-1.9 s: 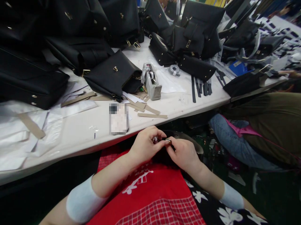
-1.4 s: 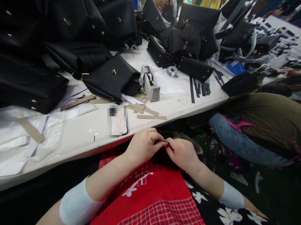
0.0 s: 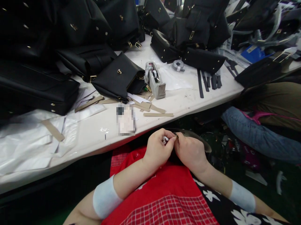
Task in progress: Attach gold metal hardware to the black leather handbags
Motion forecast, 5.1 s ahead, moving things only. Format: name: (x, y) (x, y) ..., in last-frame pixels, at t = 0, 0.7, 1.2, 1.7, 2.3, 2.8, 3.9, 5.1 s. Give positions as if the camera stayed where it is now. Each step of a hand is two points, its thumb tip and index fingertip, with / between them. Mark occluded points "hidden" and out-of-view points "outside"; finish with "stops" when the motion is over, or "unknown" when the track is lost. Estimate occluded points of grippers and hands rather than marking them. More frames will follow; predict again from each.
black leather handbag with gold clasp: (178, 151) (178, 152) (176, 152) (179, 151) (180, 152) (178, 150) (178, 145) (170, 144)
left hand: (174, 139)/(172, 140) (172, 144)/(174, 146) (167, 143)/(171, 141) (170, 137)/(168, 137) (177, 145)/(176, 145) (173, 148)/(175, 149) (170, 132)/(166, 136) (163, 153)/(162, 158)
right hand: (177, 138)/(178, 139) (174, 140)/(172, 144) (174, 136)/(172, 145) (174, 136)/(173, 144) (180, 133)/(179, 149) (177, 139)/(179, 147) (174, 151)/(176, 157) (167, 161)/(173, 167)

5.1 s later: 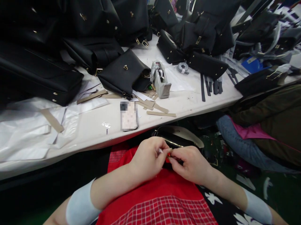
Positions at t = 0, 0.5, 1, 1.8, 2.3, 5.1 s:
black leather handbag with gold clasp: (175, 142) (173, 147) (173, 148) (174, 141) (209, 142) hidden
black leather handbag with gold clasp: (125, 74) (125, 74) (125, 74) (125, 74) (125, 74) (106, 1)
left hand: (168, 150)/(167, 155) (149, 136)/(146, 144) (157, 133)/(156, 137) (166, 128)/(166, 129) (151, 137)/(151, 141) (109, 122)/(114, 124)
right hand: (171, 159)/(176, 165) (170, 168)/(175, 174) (166, 164)/(169, 170) (180, 151)/(184, 140) (227, 138)/(219, 137) outside

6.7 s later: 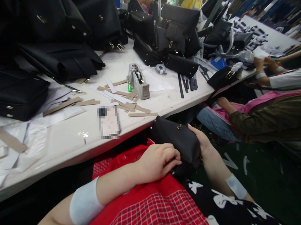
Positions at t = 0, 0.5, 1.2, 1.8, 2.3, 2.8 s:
black leather handbag with gold clasp: (177, 142) (176, 146) (182, 144) (178, 150) (175, 152) (184, 149)
left hand: (180, 162)/(177, 164) (168, 171)/(171, 168) (153, 154)/(152, 158) (144, 151)/(144, 147) (145, 149)/(143, 151) (139, 126)/(141, 121)
right hand: (186, 127)/(180, 129) (186, 132)/(179, 133) (191, 128)/(187, 131) (177, 134)/(176, 134) (178, 130)/(175, 131) (193, 145)/(190, 143)

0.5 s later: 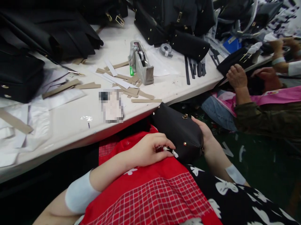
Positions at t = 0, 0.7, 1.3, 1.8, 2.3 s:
black leather handbag with gold clasp: (179, 133) (185, 131) (180, 137) (178, 138) (189, 135)
left hand: (173, 154)/(176, 151) (158, 138)/(156, 142) (147, 136)/(147, 132) (149, 134)/(147, 136) (143, 111)/(145, 106)
right hand: (190, 119)/(184, 120) (197, 115)/(192, 117) (180, 121)/(180, 121) (182, 117)/(178, 118) (199, 131)/(195, 129)

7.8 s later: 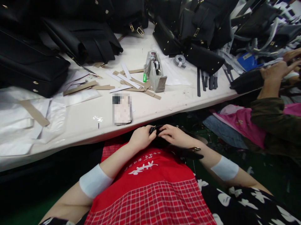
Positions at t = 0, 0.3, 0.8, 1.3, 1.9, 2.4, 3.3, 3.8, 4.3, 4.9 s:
black leather handbag with gold clasp: (172, 144) (174, 139) (177, 142) (177, 142) (175, 141) (175, 142) (177, 140) (172, 140) (169, 142) (167, 142)
left hand: (155, 131)/(154, 129) (154, 131)/(151, 125) (172, 130)/(173, 128) (170, 131)/(168, 134) (166, 127)/(165, 131) (168, 133)/(165, 136) (168, 130)/(166, 134) (175, 130)/(168, 132) (171, 128)/(168, 132) (169, 131)/(167, 134)
right hand: (163, 134)/(161, 136) (187, 130)/(178, 136) (172, 142)/(179, 150) (169, 145)/(176, 151) (169, 145)/(176, 151) (169, 148)/(176, 154) (169, 137)/(173, 146) (170, 135)/(173, 140) (168, 134)/(171, 138) (171, 133)/(166, 136)

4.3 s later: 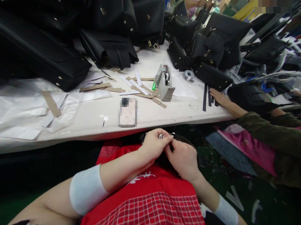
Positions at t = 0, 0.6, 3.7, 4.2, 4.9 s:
black leather handbag with gold studs: (48, 60) (48, 60) (48, 60) (48, 60) (30, 35)
right hand: (169, 143)/(171, 149) (173, 142)/(168, 145) (218, 66)/(221, 68) (153, 97)/(151, 87) (172, 120)/(168, 121)

